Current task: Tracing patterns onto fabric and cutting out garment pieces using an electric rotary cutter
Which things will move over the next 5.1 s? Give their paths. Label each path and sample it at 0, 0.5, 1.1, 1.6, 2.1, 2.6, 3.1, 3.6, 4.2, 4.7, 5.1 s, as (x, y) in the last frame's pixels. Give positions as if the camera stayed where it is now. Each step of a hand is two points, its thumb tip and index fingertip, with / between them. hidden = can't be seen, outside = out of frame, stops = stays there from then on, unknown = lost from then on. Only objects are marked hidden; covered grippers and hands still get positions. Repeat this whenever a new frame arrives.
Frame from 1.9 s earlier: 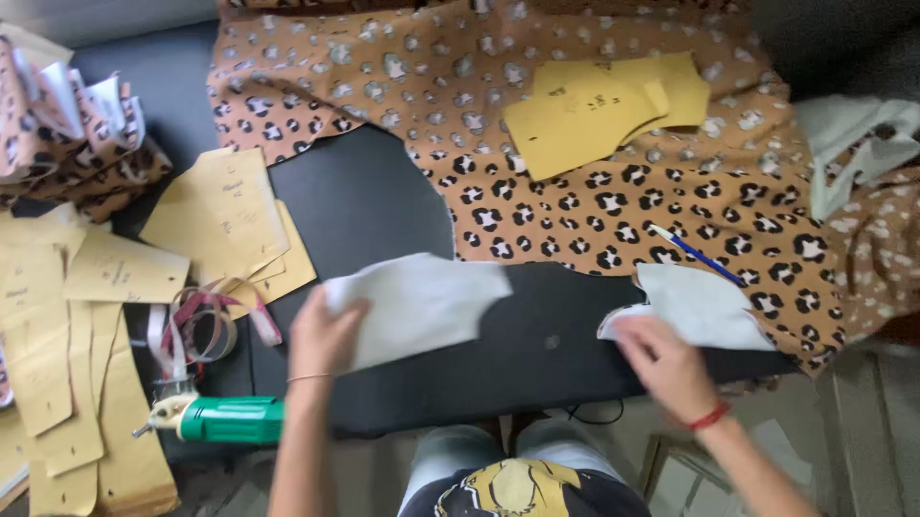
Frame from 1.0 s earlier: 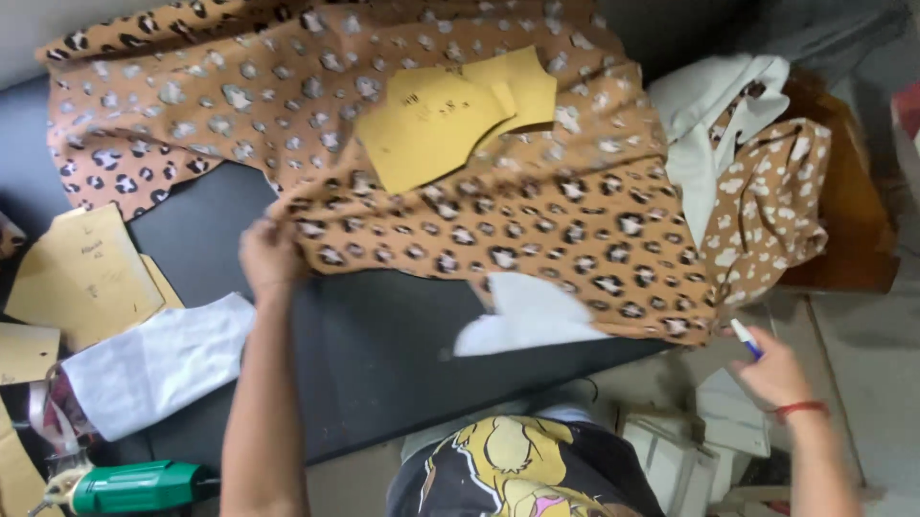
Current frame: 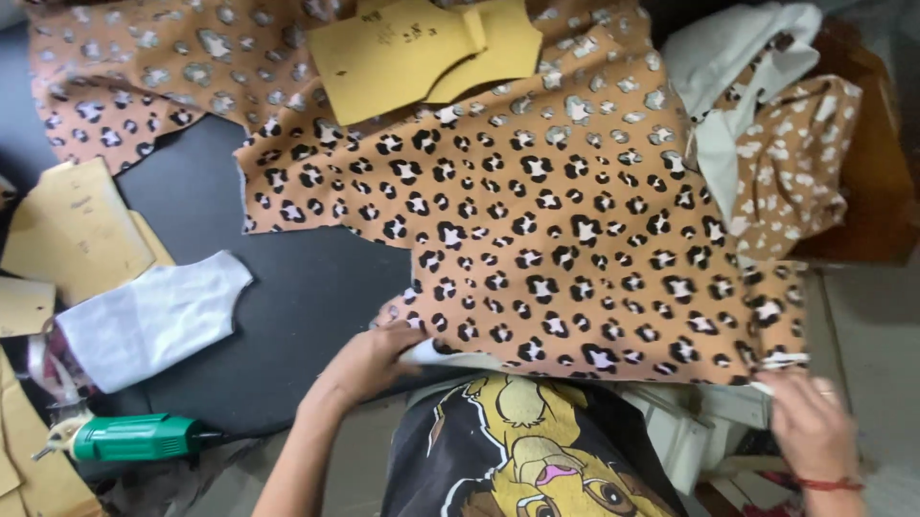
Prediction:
leopard print fabric with white backing: (489, 187) (485, 213) (476, 165) (485, 168) (470, 161) (445, 156) stops
blue and white pen: hidden hidden (743, 179) (732, 182) (574, 212) (450, 261) (314, 299) (287, 294) (268, 298) (516, 210) (493, 199)
yellow bodice pattern template: hidden hidden hidden hidden hidden hidden hidden outside (35, 235) (463, 250) (459, 251)
left hand: (428, 368)/(427, 345) (378, 378)/(411, 377) (380, 222)/(388, 221) (393, 196)/(389, 203) (521, 271)/(497, 222) (232, 343)/(215, 328) (131, 264)/(85, 272) (9, 331)/outside (77, 327)/(90, 296) (378, 296)/(377, 300) (390, 303)/(387, 311)
right hand: (792, 398)/(760, 375) (787, 400)/(772, 389) (729, 182)/(731, 174) (720, 188)/(736, 186) (600, 184)/(553, 191) (444, 264)/(445, 236) (331, 307)/(331, 280) (297, 300)/(319, 267) (293, 292)/(293, 278) (514, 238)/(513, 206) (503, 222)/(482, 196)

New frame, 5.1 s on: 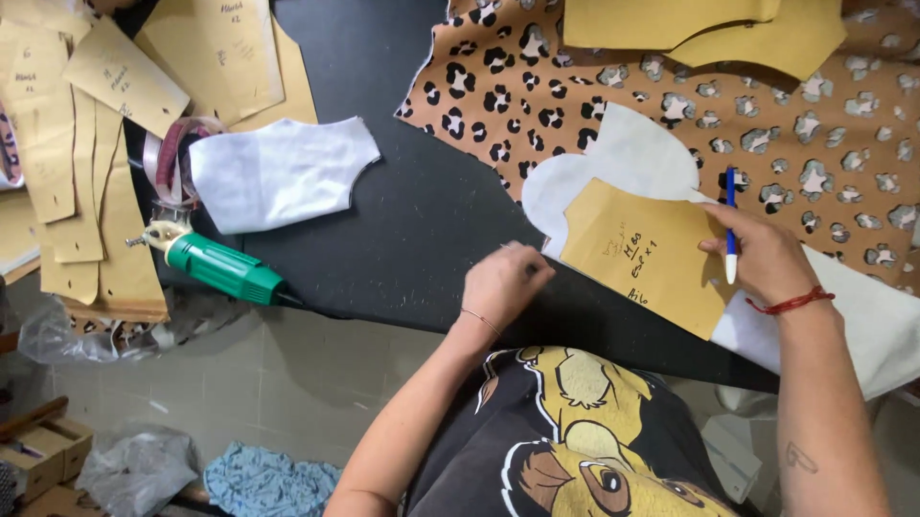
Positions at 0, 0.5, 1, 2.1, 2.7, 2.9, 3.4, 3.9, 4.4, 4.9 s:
blue and white pen: (730, 224) (729, 222) (751, 217) (840, 268) (597, 219) (594, 193) (612, 183) (656, 186) (755, 197) (760, 271)
left hand: (549, 270)/(541, 276) (638, 286)/(670, 266) (644, 297)/(673, 267) (651, 303)/(692, 243) (639, 292)/(630, 278) (640, 292)/(631, 286) (639, 287)/(636, 279) (639, 285)/(653, 260) (650, 302)/(679, 255) (652, 321)/(686, 253)
right hand: (707, 246)/(700, 206) (708, 244)/(697, 202) (700, 240)/(719, 196) (793, 251)/(799, 245) (570, 241)/(565, 234) (566, 223)/(568, 212) (584, 196)/(580, 192) (620, 184)/(620, 177) (708, 195)/(711, 191) (750, 257)/(761, 243)

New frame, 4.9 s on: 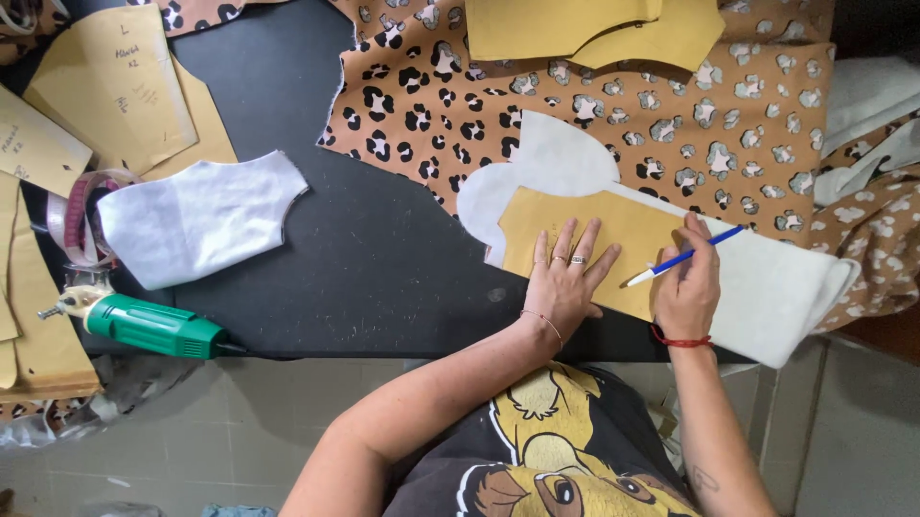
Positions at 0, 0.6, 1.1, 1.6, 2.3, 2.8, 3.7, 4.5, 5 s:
white cut fabric piece: (201, 218) (201, 218) (201, 218) (201, 218) (201, 218) (201, 218) (201, 218) (201, 216) (339, 238)
blue and white pen: (683, 256) (690, 255) (679, 214) (758, 244) (693, 272) (676, 283) (674, 286) hidden hidden
left hand: (598, 316)/(617, 247) (597, 312)/(618, 248) (595, 312)/(618, 247) (602, 315)/(617, 248) (598, 308)/(615, 250) (595, 311)/(605, 255) (593, 316)/(604, 260) (252, 241)/(240, 213) (216, 221)/(225, 208)
right hand: (672, 244)/(680, 230) (672, 242)/(682, 232) (642, 204)/(639, 196) (721, 226)/(717, 227) (678, 262)/(687, 243) (644, 276)/(665, 263) (644, 280)/(664, 265) unknown

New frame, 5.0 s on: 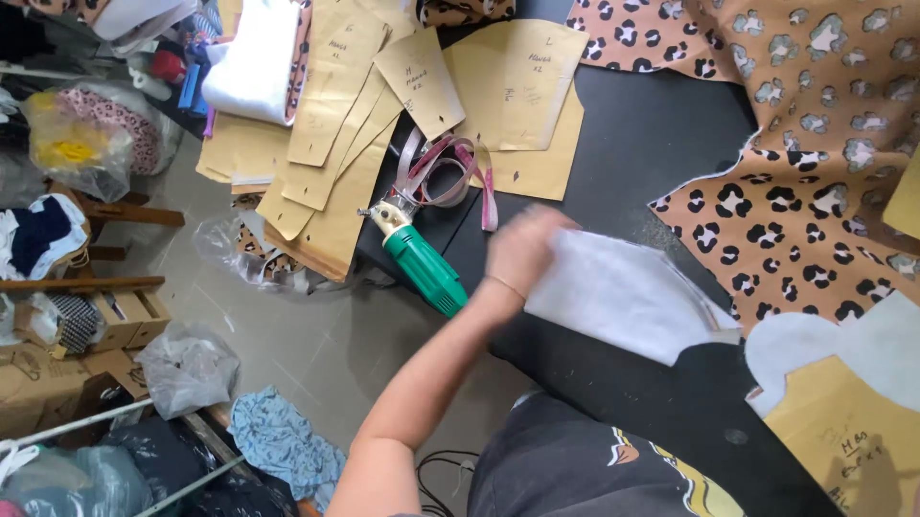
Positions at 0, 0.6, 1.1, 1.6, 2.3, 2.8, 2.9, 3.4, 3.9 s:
blue and white pen: hidden outside outside outside outside (863, 468) (854, 471) outside outside
pink and white measuring tape: (446, 172) (555, 264) (601, 309) (580, 295) (725, 322) (743, 384) (734, 384) (784, 382) (809, 407)
left hand: (555, 230)/(571, 226) (674, 413)/(686, 405) (468, 232)/(468, 189) (460, 186)/(466, 177) (790, 418)/(790, 413) (820, 416)/(820, 424) (813, 404)/(811, 410) outside outside

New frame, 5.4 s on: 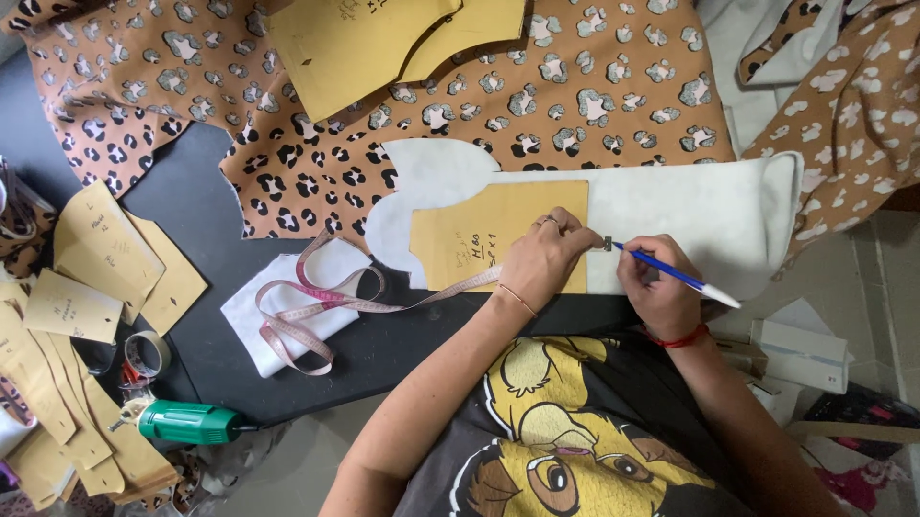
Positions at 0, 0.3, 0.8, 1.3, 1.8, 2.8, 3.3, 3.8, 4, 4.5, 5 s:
white cut fabric piece: (295, 304) (295, 304) (295, 304) (295, 304) (295, 304) (295, 304) (295, 304) (295, 304) (295, 304) (278, 313) (283, 317)
blue and white pen: (676, 274) (667, 279) (646, 294) (628, 294) (631, 300) (654, 234) (706, 310) (644, 182) outside (383, 175) (383, 175)
yellow bodice pattern template: (499, 234) (499, 234) (499, 234) (510, 241) (521, 240) (521, 241) (521, 241) (535, 199) (473, 10) (433, 25) (433, 25)
pink and white measuring tape: (331, 299) (330, 298) (336, 300) (336, 300) (336, 300) (336, 300) (336, 300) (304, 312) (294, 311) (229, 324) hidden
left hand: (584, 239)/(590, 244) (583, 241)/(594, 247) (565, 300)/(559, 233) (582, 304)/(585, 229) (589, 302)/(611, 243) (584, 302)/(608, 243) (576, 306)/(582, 240) (369, 297)/(361, 282) (83, 325)/(86, 321) outside unknown
right hand: (625, 248)/(627, 247) (624, 251)/(621, 249) (618, 267)/(626, 262) (594, 277)/(631, 278) (603, 283)/(633, 280) (622, 203)/(627, 202) (637, 295)/(643, 307) (587, 210)/(607, 232) (500, 40)/(518, 33) (272, 296)/(273, 283) (128, 409)/(117, 388)

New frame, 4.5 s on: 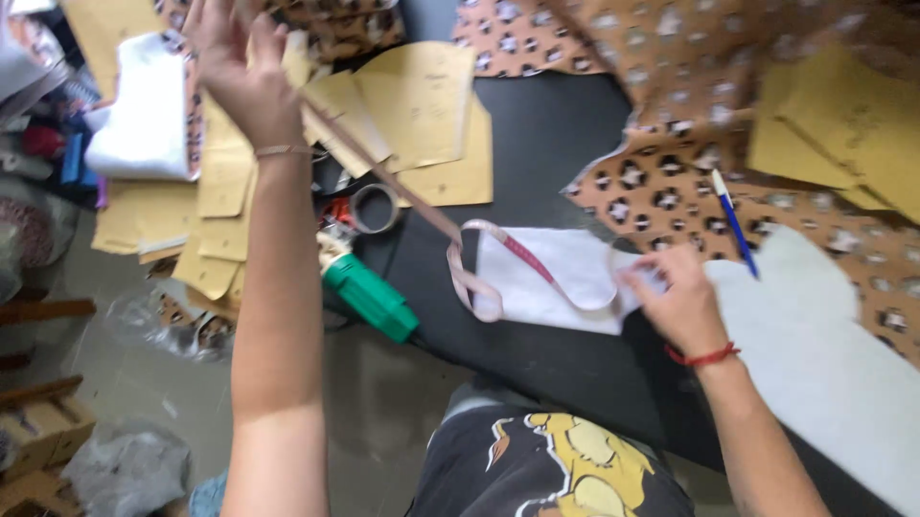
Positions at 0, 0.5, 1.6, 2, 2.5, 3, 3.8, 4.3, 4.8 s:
blue and white pen: (735, 223) (735, 223) (680, 257) (658, 234) (642, 231) stops
pink and white measuring tape: (467, 244) hidden (415, 181) stops
green electric rotary cutter: (365, 292) (365, 292) outside outside outside outside outside outside outside
right hand: (634, 277)/(642, 267) (410, 263)/(413, 238) outside outside outside outside outside outside outside

